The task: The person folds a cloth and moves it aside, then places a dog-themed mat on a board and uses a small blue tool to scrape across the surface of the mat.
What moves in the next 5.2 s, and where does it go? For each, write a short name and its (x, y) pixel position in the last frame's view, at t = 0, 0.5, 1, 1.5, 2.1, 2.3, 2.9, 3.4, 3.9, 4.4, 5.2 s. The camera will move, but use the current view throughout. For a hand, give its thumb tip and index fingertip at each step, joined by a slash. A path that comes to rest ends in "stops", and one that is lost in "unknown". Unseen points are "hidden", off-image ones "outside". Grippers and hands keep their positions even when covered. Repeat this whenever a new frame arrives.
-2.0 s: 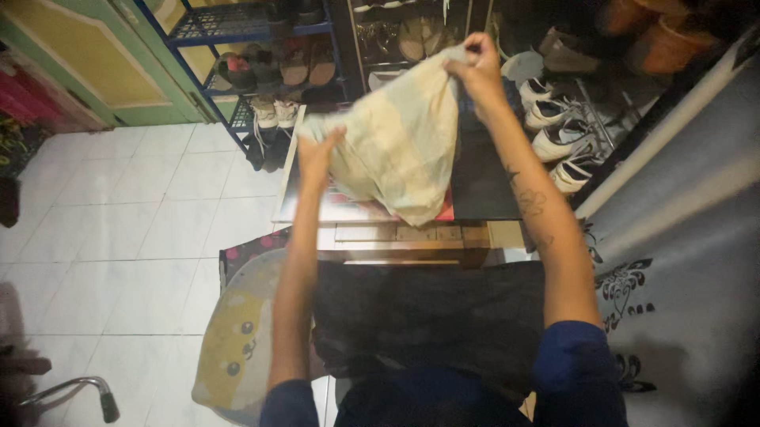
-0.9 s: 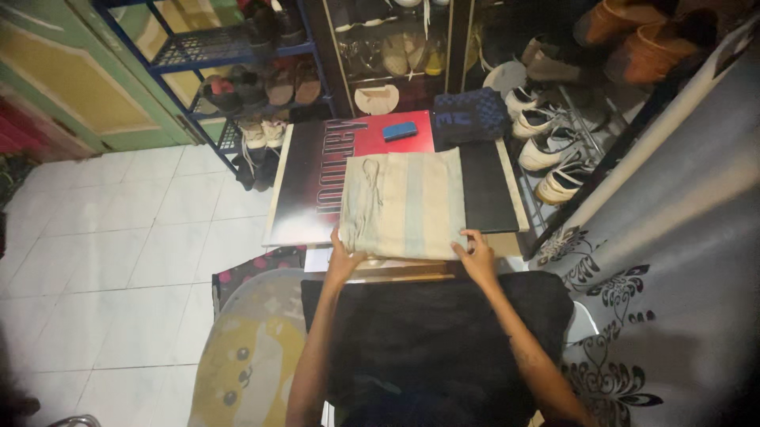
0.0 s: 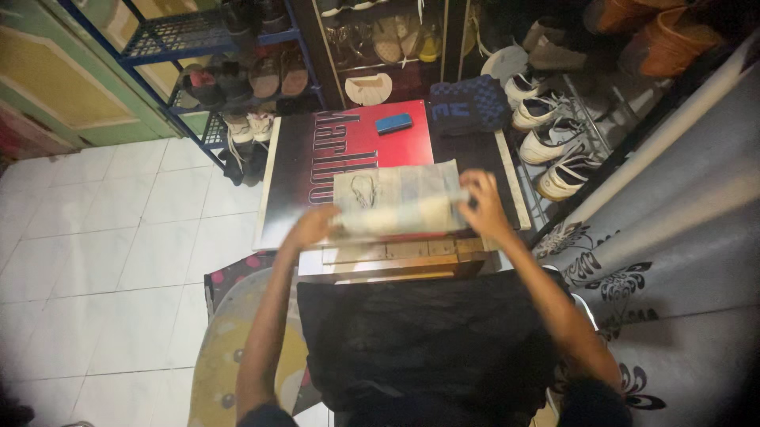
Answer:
cream striped cloth: (398, 202) (398, 191) (393, 190) (392, 190) (443, 178) (442, 178) (434, 172) (478, 94) stops
yellow dog-print mat: (246, 351) (246, 351) (246, 351) (246, 351) (246, 351) (246, 351) (246, 351) (246, 351) (246, 351) (255, 370) (246, 346)
left hand: (343, 228)/(344, 214) (360, 194)/(338, 212) (364, 196)/(348, 187) (369, 197)/(348, 179) (471, 187)/(454, 188) (459, 196)/(445, 196) (435, 175)/(421, 162) (478, 85)/(453, 81) (338, 232)/(330, 226) (261, 425)/(278, 426) (236, 410)/(239, 399)
right hand: (459, 206)/(462, 191) (449, 197)/(455, 177) (442, 203)/(447, 187) (443, 203)/(446, 188) (480, 180)/(479, 175) (491, 174)/(494, 162) (463, 187)/(483, 162) (487, 177)/(494, 159) (480, 181)/(480, 166) (464, 188)/(459, 179) (472, 193)/(462, 189)

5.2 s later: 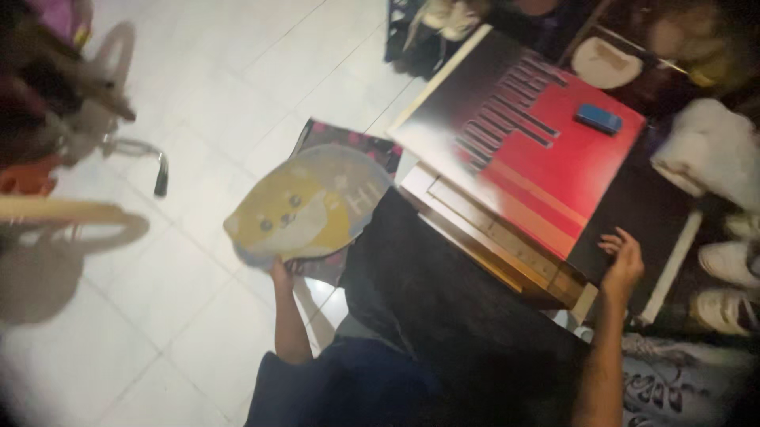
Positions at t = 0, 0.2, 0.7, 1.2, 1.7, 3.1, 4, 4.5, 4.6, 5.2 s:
yellow dog-print mat: (311, 205) (308, 212) (292, 187) (229, 180) (238, 205) (529, 162) (527, 155) (534, 161) stops
small blue brush: (598, 119) (598, 119) (598, 119) (598, 119) (598, 119) (598, 119) (609, 113) (615, 110) (617, 109) (583, 201)
left hand: (275, 245)/(280, 240) (269, 254)/(276, 249) (251, 197)/(257, 190) (192, 182)/(218, 172) (102, 206)/(137, 185) (408, 123)/(405, 115) (461, 138)/(460, 126) stops
right hand: (628, 239)/(616, 228) (630, 234)/(614, 224) (556, 213)/(547, 209) (344, 221)/(322, 250) (393, 193)/(388, 184) (554, 266)/(553, 261) (609, 150)/(614, 146) (605, 116)/(616, 95) (612, 115)/(622, 106) (583, 201)/(599, 193)

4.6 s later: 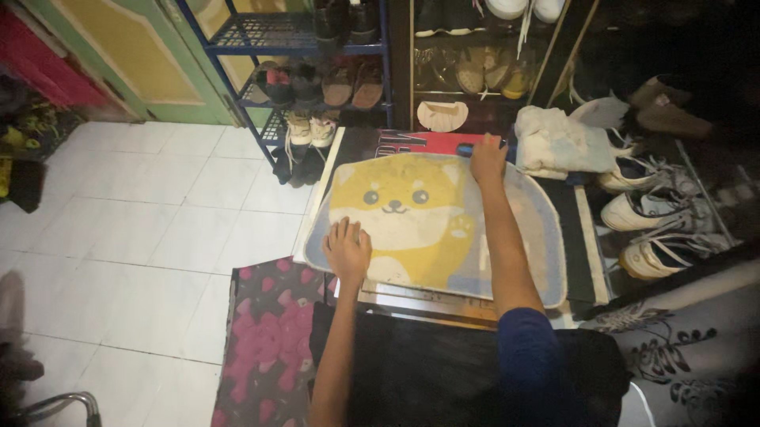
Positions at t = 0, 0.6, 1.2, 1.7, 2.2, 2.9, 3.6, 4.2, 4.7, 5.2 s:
small blue brush: (477, 149) (494, 239) (494, 240) (494, 240) (494, 240) (494, 240) (494, 240) (494, 240) (494, 240) (491, 235)
black fabric sheet: (457, 372) (457, 372) (455, 389) (450, 401) (465, 405) (492, 417) (483, 410) (487, 426) outside outside
left hand: (362, 233)/(356, 224) (364, 234)/(360, 227) (336, 283)/(330, 280) (276, 300)/(279, 304) (275, 341)/(271, 339) (337, 355)/(334, 362) (346, 365)/(333, 367) (335, 363)/(333, 374) (341, 286)/(340, 277) (386, 236)/(382, 218)
right hand: (477, 154)/(480, 144) (496, 238)/(504, 225) (589, 336)/(594, 334) (613, 335)/(614, 333) (664, 334)/(667, 333) (666, 308)/(672, 303) (593, 382)/(609, 379) (595, 392)/(590, 403) (578, 327)/(586, 308) (478, 258)/(490, 228)

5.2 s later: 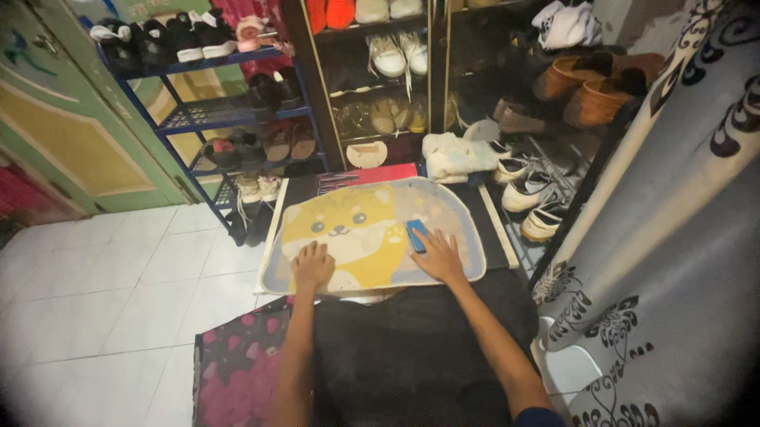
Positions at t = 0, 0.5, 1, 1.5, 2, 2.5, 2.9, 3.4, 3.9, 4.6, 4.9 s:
left hand: (331, 255)/(326, 242) (335, 254)/(328, 238) (335, 252)/(327, 235) (334, 254)/(327, 238) (331, 252)/(324, 236) (332, 253)/(325, 238) (331, 253)/(325, 239) (330, 254)/(325, 240) (329, 254)/(324, 241) (298, 312)/(304, 314) (296, 317)/(303, 318)

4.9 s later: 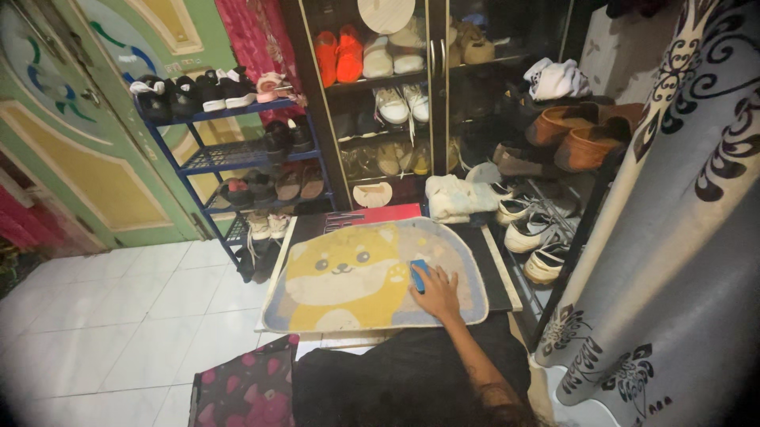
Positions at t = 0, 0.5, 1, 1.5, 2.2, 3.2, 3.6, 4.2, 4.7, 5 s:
small blue brush: (420, 275) (419, 278) (419, 280) (421, 277) (359, 303) (429, 286) (407, 285) (483, 272) (415, 286) (453, 275)
left hand: (294, 363)/(301, 365) (294, 367)/(301, 368) (297, 361)/(304, 362) (292, 349)/(300, 349) (333, 296)/(328, 280) stops
right hand: (412, 289)/(416, 265) (411, 291)/(415, 268) (411, 292)/(415, 269) (411, 291)/(415, 267) (353, 315)/(351, 297) (425, 294)/(424, 288) (402, 290)/(410, 294) (470, 276)/(474, 270) (417, 297)/(408, 283) (443, 281)/(454, 270)

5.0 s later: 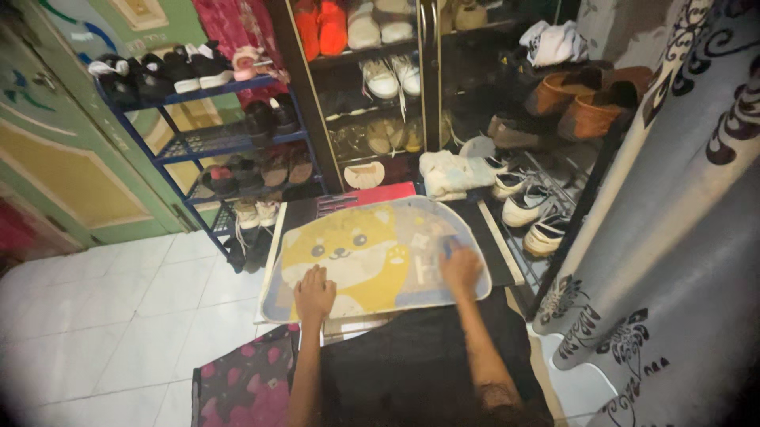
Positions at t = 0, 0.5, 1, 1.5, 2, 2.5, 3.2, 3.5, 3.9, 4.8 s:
small blue brush: (451, 250) (421, 253) (362, 268) (442, 232) (359, 268) (444, 237) (458, 238) (365, 264) (415, 255) (402, 250)
right hand: (441, 256)/(452, 245) (418, 260)/(415, 254) (362, 280)/(359, 268) (436, 237)/(439, 231) (361, 278)/(351, 268) (437, 244)/(441, 233) (453, 249)/(452, 236) (369, 277)/(370, 266) (418, 266)/(412, 258) (407, 263)/(400, 250)

